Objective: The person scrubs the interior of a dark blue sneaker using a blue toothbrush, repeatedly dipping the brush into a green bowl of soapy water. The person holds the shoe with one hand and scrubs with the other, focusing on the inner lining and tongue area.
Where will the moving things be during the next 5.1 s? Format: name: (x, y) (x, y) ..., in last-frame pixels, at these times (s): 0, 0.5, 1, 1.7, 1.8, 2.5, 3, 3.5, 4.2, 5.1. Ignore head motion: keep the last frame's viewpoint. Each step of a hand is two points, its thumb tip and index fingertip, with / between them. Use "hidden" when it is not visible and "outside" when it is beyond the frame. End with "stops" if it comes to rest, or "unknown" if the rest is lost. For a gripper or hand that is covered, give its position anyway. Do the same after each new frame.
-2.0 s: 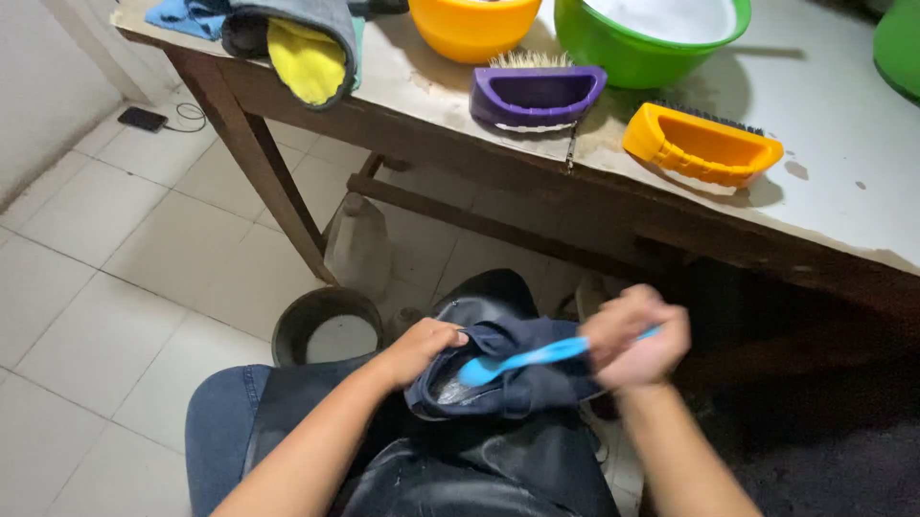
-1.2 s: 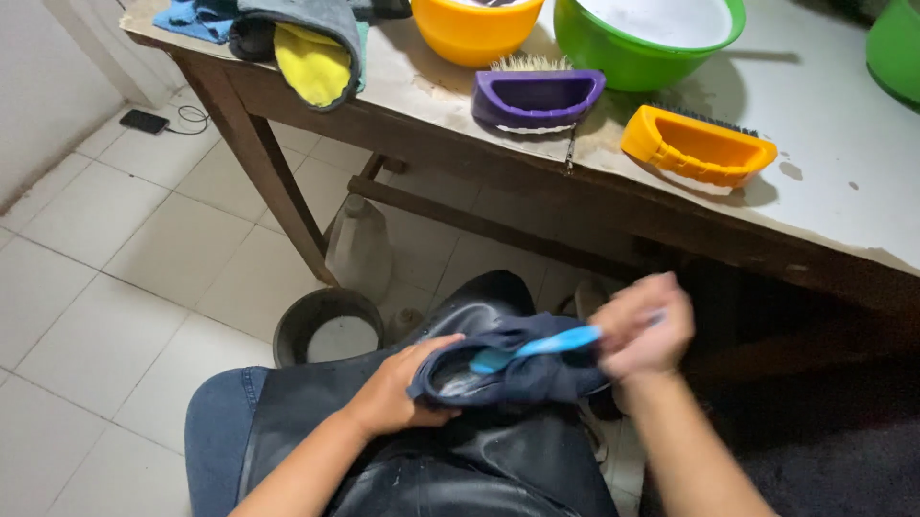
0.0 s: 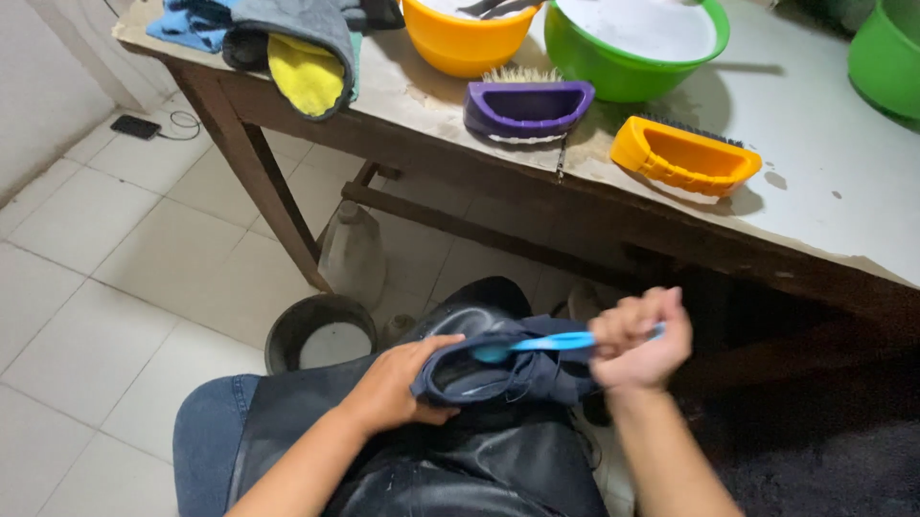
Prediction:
dark blue sneaker: (510, 368) (503, 368) (509, 372) (518, 372) (514, 374) (520, 367) (511, 370) (553, 368) (553, 334) (518, 361)
blue toothbrush-style brush: (565, 342) (555, 335) (563, 346) (562, 361) (524, 378) (580, 347) (516, 366) (703, 324) outside (827, 111)
left hand: (451, 418)/(463, 339) (447, 415)/(459, 339) (448, 420)/(459, 343) (437, 426)/(470, 344) (439, 429)/(465, 342) (443, 415)/(464, 336) (454, 412)/(462, 339) (486, 402)/(493, 333) (480, 388)/(486, 310) (446, 407)/(460, 330)
right hand: (674, 290)/(645, 330) (650, 273)/(635, 316) (659, 288)/(648, 322) (655, 294)/(644, 331) (608, 318)/(600, 356) (671, 278)/(661, 317) (602, 309)/(587, 344) outside/(904, 360) outside outside

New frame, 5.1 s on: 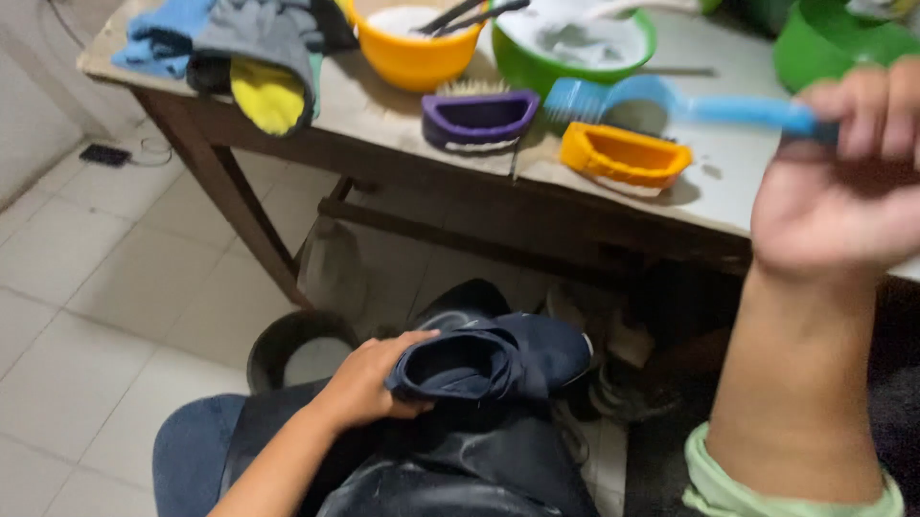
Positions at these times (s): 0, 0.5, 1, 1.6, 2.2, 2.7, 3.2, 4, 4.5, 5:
blue toothbrush-style brush: (730, 112) (534, 354) (487, 378) (485, 372) (481, 381) (476, 377) (511, 340) (519, 352) (513, 370) (503, 368)
left hand: (426, 410)/(437, 335) (426, 422)/(438, 344) (418, 431)/(434, 350) (419, 430)/(434, 350) (410, 430)/(428, 347) (411, 434)/(427, 354) (421, 427)/(423, 348) (422, 428)/(425, 353) (419, 435)/(434, 355) (418, 435)/(430, 354)
right hand: outside (612, 299)/(611, 331) (557, 315)/(556, 359) (547, 304)/(550, 341) (555, 324)/(546, 357) (555, 313)/(544, 354) (604, 277)/(584, 315) (604, 295)/(582, 335) (613, 326)/(587, 358) (563, 305)/(559, 343)

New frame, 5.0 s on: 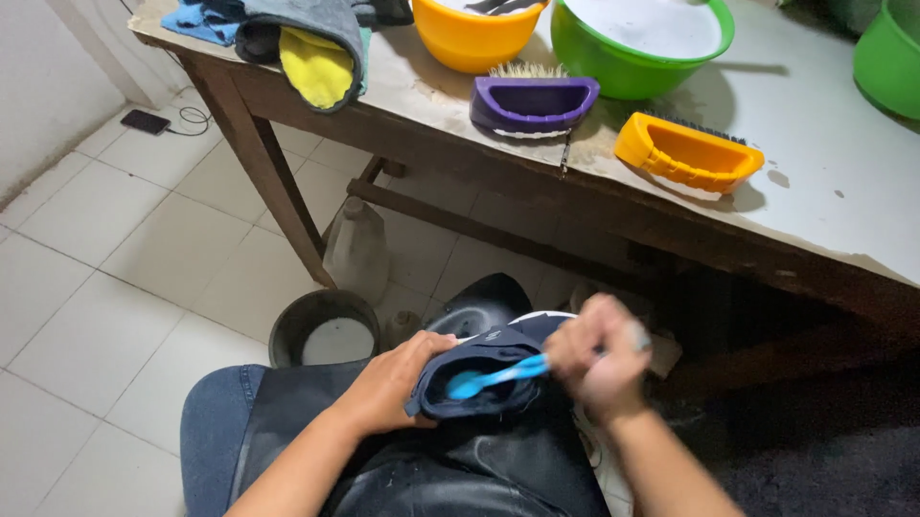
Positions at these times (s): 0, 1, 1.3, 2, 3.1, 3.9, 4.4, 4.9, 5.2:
blue toothbrush-style brush: (533, 366) (495, 392) (534, 376) (564, 344) (542, 368) (499, 379) (561, 340) (541, 359) (524, 369)
left hand: (437, 425)/(455, 345) (444, 414)/(449, 341) (433, 419)/(455, 341) (438, 416)/(444, 343) (429, 421)/(446, 347) (421, 414)/(453, 342) (438, 419)/(446, 346) (432, 424)/(445, 348) (430, 418)/(445, 344)
right hand: (603, 307)/(595, 345) (568, 383)/(542, 413) (625, 363)/(604, 387) (661, 296)/(630, 330) (623, 314)/(603, 354) (578, 329)/(565, 375) (657, 291)/(622, 322) (621, 287)/(603, 329) (607, 311)/(585, 355)

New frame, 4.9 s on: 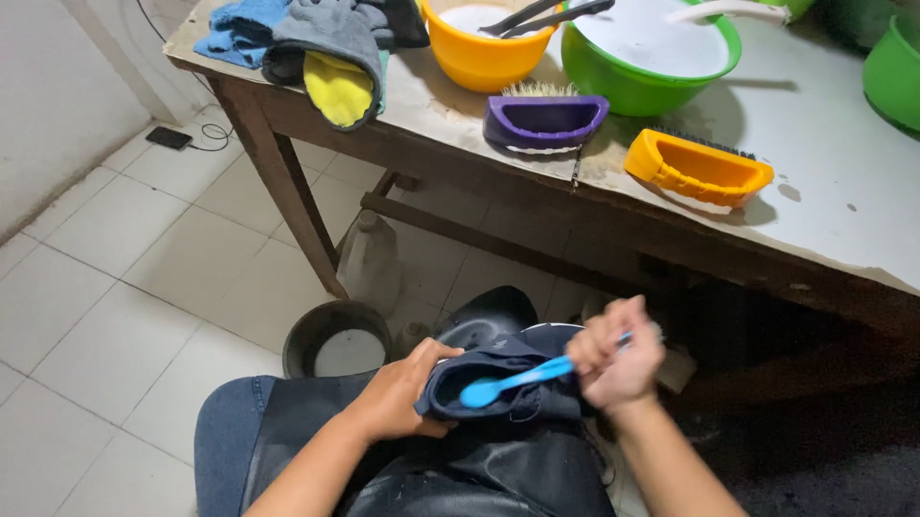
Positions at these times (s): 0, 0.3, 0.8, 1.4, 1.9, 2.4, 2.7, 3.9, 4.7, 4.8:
dark blue sneaker: (517, 378) (513, 375) (516, 373) (512, 371) (521, 370) (522, 373) (518, 372) (518, 368) (516, 360) (518, 358)
blue toothbrush-style brush: (555, 369) (539, 379) (576, 361) (535, 367) (589, 357) (575, 376) (575, 356) (532, 363) (536, 350) (569, 336)
left hand: (447, 432)/(459, 356) (444, 426)/(459, 352) (440, 424)/(459, 351) (444, 422)/(461, 351) (441, 420)/(457, 350) (440, 425)/(468, 351) (439, 424)/(459, 351) (456, 344)/(470, 354) (452, 336)/(466, 361) (456, 337)/(451, 360)
right hand: (636, 298)/(617, 340) (622, 321)/(600, 365) (638, 338)/(628, 365) (606, 312)/(594, 348) (664, 302)/(648, 346) (652, 378)/(638, 385) (655, 337)/(634, 363) (615, 309)/(593, 344) (620, 315)/(597, 347) (657, 311)/(629, 344)

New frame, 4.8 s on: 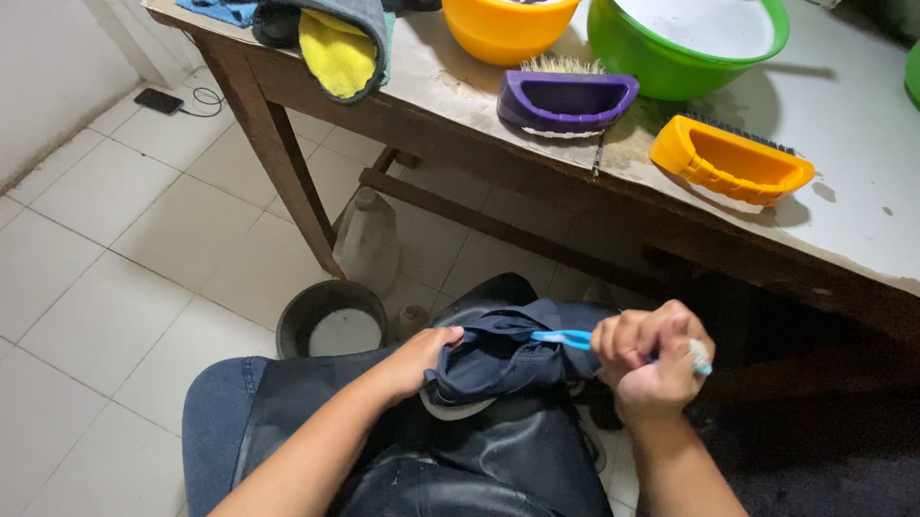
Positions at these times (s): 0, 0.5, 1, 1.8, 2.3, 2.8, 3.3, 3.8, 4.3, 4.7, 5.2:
dark blue sneaker: (520, 353) (534, 367) (521, 368) (526, 370) (518, 358) (528, 342) (557, 306) (561, 324) (524, 340) (509, 388) (511, 391)
blue toothbrush-style brush: (582, 340) (534, 391) (547, 368) (521, 374) (551, 357) (650, 370) (879, 1) outside (745, 245) (553, 381) (535, 388)
left hand: (457, 328)/(451, 352) (455, 336)/(480, 346) (455, 336)/(477, 349) (461, 334)/(470, 342) (453, 327)/(443, 348) (453, 319)/(443, 338) (489, 338)/(474, 282) (487, 290)/(481, 310) (450, 318)/(437, 336) (452, 369)/(452, 361) (447, 365)/(454, 373)
right hand: (681, 321)/(645, 352) (629, 376)/(608, 400) (620, 332)/(611, 355) (605, 315)/(585, 357) (647, 300)/(620, 345) (840, 335)/(768, 385) outside outside (825, 319)/(776, 322) (649, 326)/(639, 372) (647, 322)/(621, 371)

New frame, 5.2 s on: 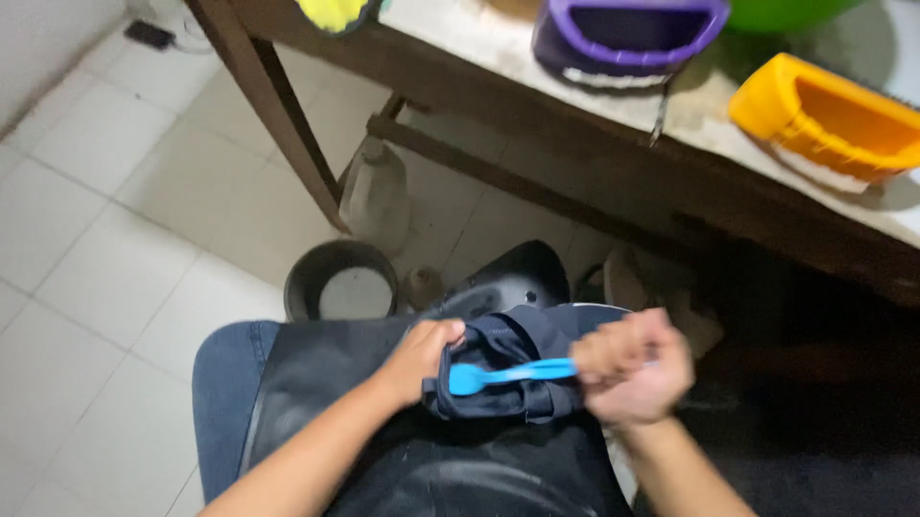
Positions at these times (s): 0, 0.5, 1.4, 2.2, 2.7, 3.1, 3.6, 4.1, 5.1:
blue toothbrush-style brush: (555, 369) (558, 361) (607, 339) (567, 375) (557, 364) (570, 378) (560, 356) (541, 381) (559, 390)
left hand: (459, 334)/(466, 341) (462, 341)/(463, 332) (452, 321)/(445, 348) (459, 327)/(480, 337) (462, 331)/(481, 328) (462, 330)/(484, 336) (460, 324)/(479, 336) (459, 326)/(465, 343) (465, 331)/(475, 340)
right hand: (690, 304)/(655, 357) (693, 303)/(660, 354) (712, 289)/(678, 342) (696, 303)/(667, 359) (669, 303)/(651, 356) (690, 300)/(665, 354) (676, 291)/(649, 346) (642, 325)/(617, 375) (651, 337)/(619, 381)

